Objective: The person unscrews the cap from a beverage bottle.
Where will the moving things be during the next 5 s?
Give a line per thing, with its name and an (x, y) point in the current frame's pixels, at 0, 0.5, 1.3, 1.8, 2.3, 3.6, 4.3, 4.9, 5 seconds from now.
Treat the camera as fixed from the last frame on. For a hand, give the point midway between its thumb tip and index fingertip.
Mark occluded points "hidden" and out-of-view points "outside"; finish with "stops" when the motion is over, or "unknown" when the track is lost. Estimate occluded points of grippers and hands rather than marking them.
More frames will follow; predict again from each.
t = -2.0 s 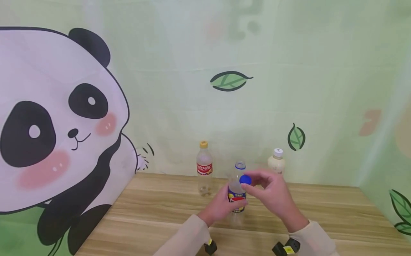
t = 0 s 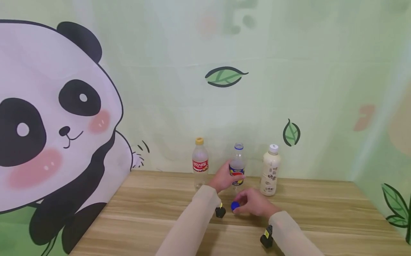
left hand: (236, 165) (235, 164) (234, 165) (229, 171) (227, 176) (249, 190) (258, 174) (259, 165) (260, 165)
right hand: (229, 201) (229, 202) (229, 203) (230, 195) (236, 191) (253, 181) (270, 153) (268, 142) (268, 142)

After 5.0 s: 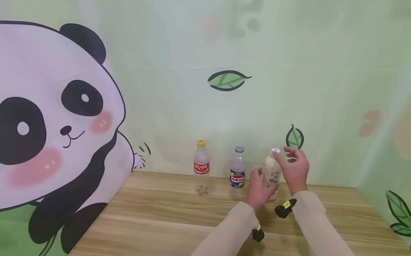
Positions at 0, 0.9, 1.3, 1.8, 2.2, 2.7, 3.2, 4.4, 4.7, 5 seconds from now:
cream-colored milk tea bottle: (272, 176) (271, 175) (271, 175) (270, 178) (267, 184) (258, 194) (249, 204) (240, 210) stops
white bottle cap: (275, 152) (275, 152) (275, 151) (274, 152) (272, 155) (263, 164) (253, 172) (242, 179) stops
left hand: (262, 171) (264, 168) (266, 169) (267, 172) (265, 176) (259, 186) (251, 194) (244, 200) stops
right hand: (271, 148) (267, 147) (266, 147) (265, 148) (261, 153) (253, 161) (242, 169) (234, 177) stops

